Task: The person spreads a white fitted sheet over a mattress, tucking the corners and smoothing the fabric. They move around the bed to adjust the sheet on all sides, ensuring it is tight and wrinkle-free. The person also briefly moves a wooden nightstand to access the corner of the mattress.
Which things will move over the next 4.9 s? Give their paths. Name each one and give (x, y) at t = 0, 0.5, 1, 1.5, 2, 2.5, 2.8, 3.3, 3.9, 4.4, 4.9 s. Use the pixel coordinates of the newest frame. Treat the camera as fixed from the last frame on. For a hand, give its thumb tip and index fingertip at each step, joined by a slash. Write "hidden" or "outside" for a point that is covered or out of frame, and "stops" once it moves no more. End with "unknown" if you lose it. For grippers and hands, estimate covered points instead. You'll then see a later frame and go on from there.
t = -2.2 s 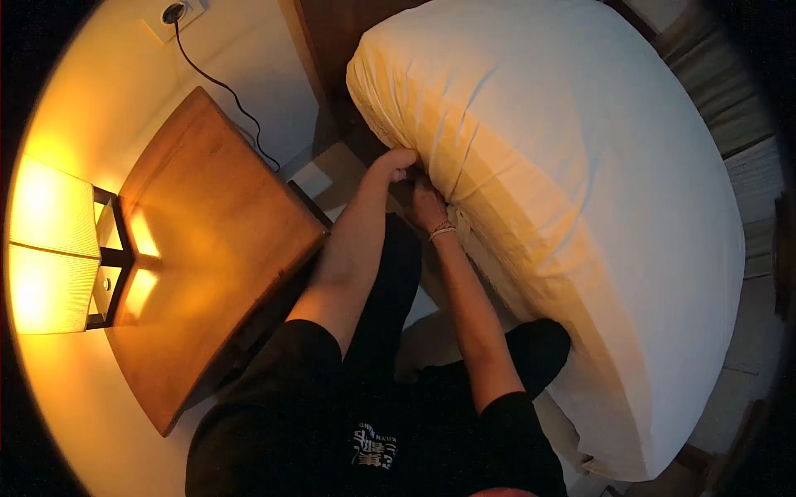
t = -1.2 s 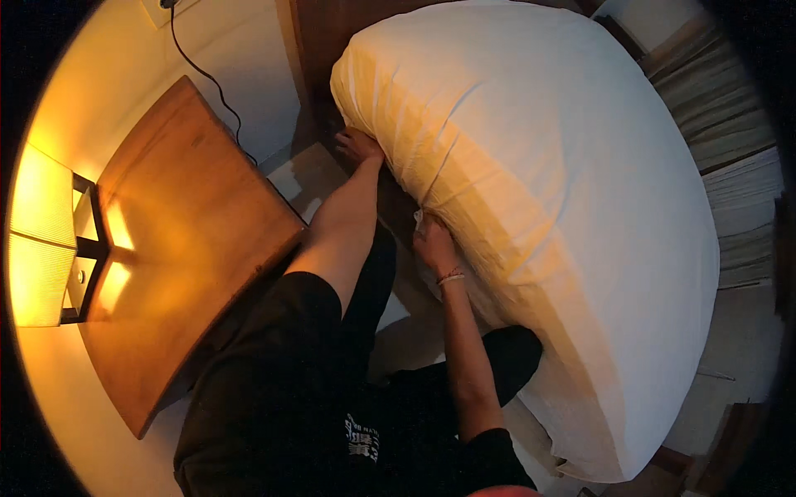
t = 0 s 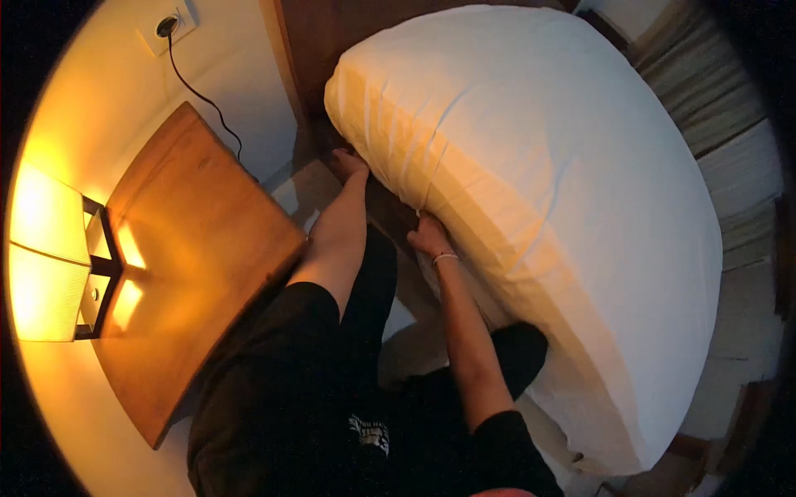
white fitted sheet: (541, 205) (542, 236) (549, 228) (546, 251) (543, 253) (545, 261) (543, 263) (546, 264) (545, 258) (543, 255) (557, 270)
left hand: (360, 154)/(349, 154) (395, 198)/(389, 193) (414, 202)/(407, 188) (442, 258)/(442, 251) (461, 251)/(459, 257) (454, 283)/(452, 269) (465, 290)/(466, 266) (470, 304)/(478, 284) (457, 277)/(457, 264) (434, 241)/(434, 228) (452, 272)/(454, 260)
right hand: (405, 237)/(419, 209) (410, 255)/(428, 221) (427, 243)/(433, 225) (446, 274)/(464, 256) (469, 293)/(483, 283) (496, 316)/(503, 313) (482, 317)/(501, 307) (470, 309)/(500, 297) (462, 309)/(491, 287) (468, 299)/(480, 287) (475, 308)/(486, 299)

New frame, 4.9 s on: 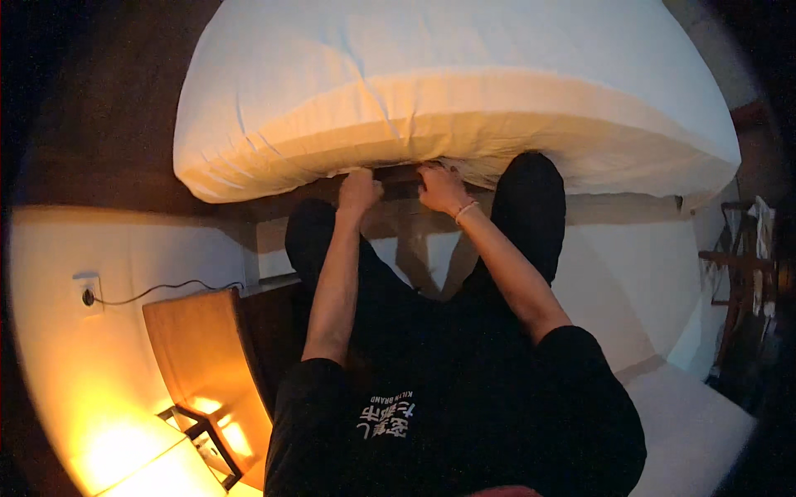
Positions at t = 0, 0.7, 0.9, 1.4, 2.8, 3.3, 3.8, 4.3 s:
white fitted sheet: (442, 87) (454, 87) (451, 86) (460, 68) (516, 97) (550, 103) (537, 98) (525, 93)
left hand: (377, 186)/(371, 177) (451, 176)/(446, 156) (459, 177)/(450, 157) (495, 195)/(490, 160) (466, 180)/(452, 160) (534, 200)/(533, 169) (530, 186)/(525, 162) (533, 178)/(523, 167)
right hand: (423, 186)/(424, 170) (500, 166)/(505, 160) (496, 175)/(500, 164) (497, 167)/(498, 157) (536, 186)/(533, 168) (564, 175)/(565, 160) (550, 195)/(555, 165) (559, 194)/(556, 162)

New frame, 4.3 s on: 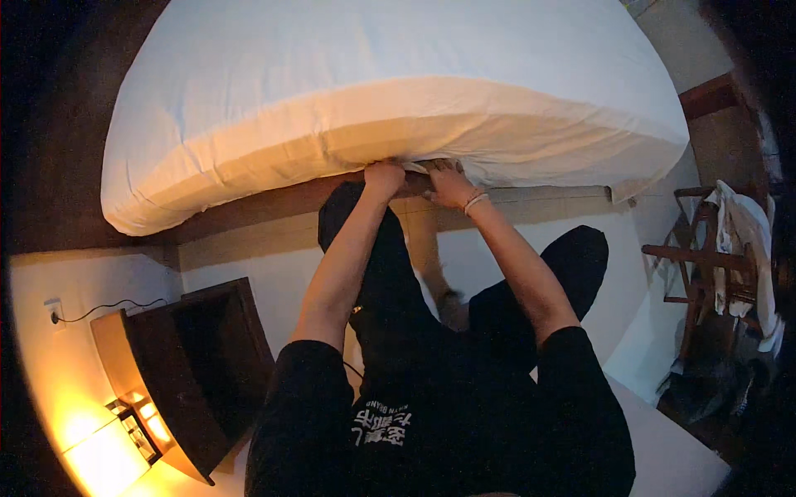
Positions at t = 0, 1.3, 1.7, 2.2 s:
white fitted sheet: (386, 93) (413, 92) (405, 83) (411, 74)
left hand: (402, 181)/(394, 171) (422, 179)/(408, 168) (428, 184)/(413, 171) (478, 194)/(475, 176)
right hand: (430, 196)/(425, 162) (450, 198)/(459, 167) (448, 193)/(459, 159) (480, 185)/(484, 163)

